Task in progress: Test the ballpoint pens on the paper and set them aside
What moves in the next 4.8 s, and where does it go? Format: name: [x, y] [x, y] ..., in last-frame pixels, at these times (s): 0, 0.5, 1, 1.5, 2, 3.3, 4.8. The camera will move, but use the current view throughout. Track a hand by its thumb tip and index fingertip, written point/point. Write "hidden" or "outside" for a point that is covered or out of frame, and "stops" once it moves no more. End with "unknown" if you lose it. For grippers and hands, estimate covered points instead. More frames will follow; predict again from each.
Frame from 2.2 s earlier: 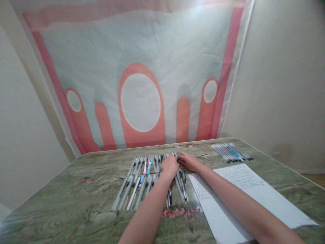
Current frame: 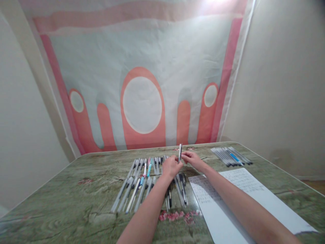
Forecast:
right hand: [183, 156]/[180, 158] [193, 146]/[191, 146] [196, 143]/[193, 142] [196, 143]/[194, 143] [196, 143]/[195, 143] [190, 148]/[188, 143] [188, 149]/[187, 144]

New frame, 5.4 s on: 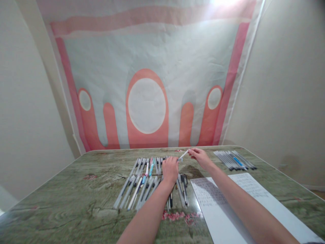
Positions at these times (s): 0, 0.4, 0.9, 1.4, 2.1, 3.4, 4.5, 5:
white and light blue pen: [183, 155] [184, 155] [184, 155] [184, 155] [184, 156] [213, 153] [240, 186] [241, 186]
white paper with handwriting: [246, 207] [246, 207] [246, 207] [246, 207] [246, 207] [241, 195] [236, 194] [232, 195]
left hand: [179, 162]/[179, 161] [179, 163]/[179, 161] [179, 163]/[179, 162] [179, 163]/[179, 162] [179, 164]/[179, 163] [219, 219]/[208, 183] [216, 214]/[203, 180] unknown
right hand: [190, 151]/[188, 151] [191, 150]/[189, 150] [191, 151]/[187, 150] [191, 151]/[188, 151] [191, 150]/[187, 150] [205, 153]/[205, 154] [228, 186]/[231, 190] [229, 186]/[231, 190]

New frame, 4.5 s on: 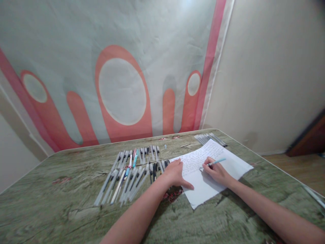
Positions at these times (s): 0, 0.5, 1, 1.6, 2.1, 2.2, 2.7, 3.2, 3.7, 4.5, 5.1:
white and light blue pen: [213, 163] [214, 163] [200, 148] [190, 143] [189, 144] [186, 146] [175, 157] [175, 157] [175, 158] [167, 149] [195, 142]
white paper with handwriting: [209, 171] [206, 172] [203, 173] [211, 172] [213, 173] stops
translucent blue pen cap: [166, 146] [166, 146] [166, 146] [166, 146] [165, 144] [166, 144] [162, 143] [166, 145] [165, 145] [161, 143] [192, 138]
right hand: [204, 165]/[206, 168] [205, 165]/[207, 168] [192, 149]/[194, 150] [185, 141]/[185, 142] [183, 143]/[183, 144] [181, 144]/[180, 145] [174, 158]/[170, 154] [174, 156]/[169, 154] [176, 157]/[170, 156] [172, 156]/[174, 158] [196, 146]/[198, 146]

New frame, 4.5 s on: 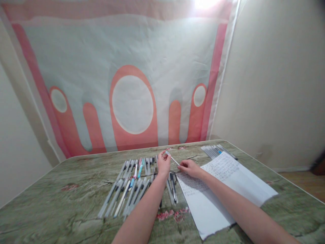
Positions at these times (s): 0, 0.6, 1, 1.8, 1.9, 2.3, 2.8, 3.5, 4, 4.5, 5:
white and light blue pen: [174, 160] [202, 154] [204, 153] [204, 156] stops
clear pen with black grip: [174, 188] [174, 188] [174, 188] [174, 188] [174, 188] [174, 188] [174, 182] [176, 180] [177, 173] [178, 164] [178, 161]
white paper with handwriting: [223, 191] [224, 192] [224, 193] [228, 206] stops
translucent blue pen cap: [168, 153] [199, 149] [202, 150] [198, 150] stops
pen cap with black clip: [174, 178] [174, 178] [174, 178] [174, 178] [174, 178] [175, 178] [175, 175] [176, 173] [181, 168] stops
left hand: [171, 155]/[165, 151] [203, 207]/[198, 184] [203, 205]/[198, 184] [208, 213]/[207, 188] [208, 214]/[207, 188] [174, 176]/[175, 175] [178, 185]/[171, 180] [178, 183]/[173, 177] [179, 180]/[175, 176] [180, 168]/[178, 172] [179, 165]/[178, 166]
right hand: [179, 167]/[181, 170] [204, 158]/[206, 158] [207, 157]/[209, 157] [191, 155]/[192, 156] [188, 155]/[189, 156] [188, 159]/[187, 159] [177, 179]/[174, 174] [179, 178]/[178, 176] [182, 170]/[182, 170] [181, 161]/[180, 165] [195, 143]/[192, 144]

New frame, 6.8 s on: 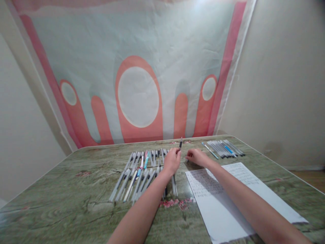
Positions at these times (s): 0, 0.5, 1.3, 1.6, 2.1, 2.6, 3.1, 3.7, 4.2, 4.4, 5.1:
clear pen with black grip: [180, 147] [179, 147] [187, 151] [186, 150] [186, 150] [185, 150] [185, 150] [186, 150] [181, 153] [186, 152] [214, 144]
white paper with handwriting: [238, 198] [238, 198] [238, 198] [238, 198] [238, 198] [238, 198] [238, 198] [238, 198] [238, 198] [238, 198] [232, 194]
left hand: [180, 152]/[180, 151] [179, 152]/[179, 151] [186, 157]/[186, 156] [185, 156]/[186, 155] [185, 156]/[186, 155] [184, 155]/[185, 154] [184, 155]/[185, 154] [184, 156]/[185, 155] [182, 152]/[184, 155] [186, 153]/[187, 158] [214, 209]/[207, 175]
right hand: [187, 157]/[189, 158] [186, 161]/[188, 162] [193, 141]/[190, 139] [191, 143]/[188, 142] [190, 144]/[188, 144] [189, 144]/[186, 145] [190, 144]/[186, 143] [190, 145]/[186, 144] [187, 147]/[184, 141] [188, 150]/[183, 148] [206, 147]/[207, 150]

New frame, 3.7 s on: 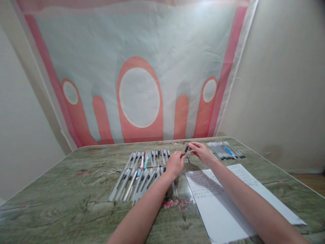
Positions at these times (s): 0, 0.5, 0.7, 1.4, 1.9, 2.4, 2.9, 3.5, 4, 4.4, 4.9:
clear pen with black grip: [186, 150] [181, 154] [187, 153] [214, 146] [238, 177] stops
white paper with handwriting: [237, 199] [237, 199] [237, 199] [231, 195] [230, 191] stops
left hand: [185, 157]/[186, 156] [182, 153]/[184, 156] [186, 154]/[187, 159] [214, 210]/[207, 176] [211, 205]/[203, 173] unknown
right hand: [191, 146]/[187, 145] [188, 148]/[185, 142] [188, 151]/[183, 149] [207, 149]/[207, 151] [227, 178]/[229, 183] stops

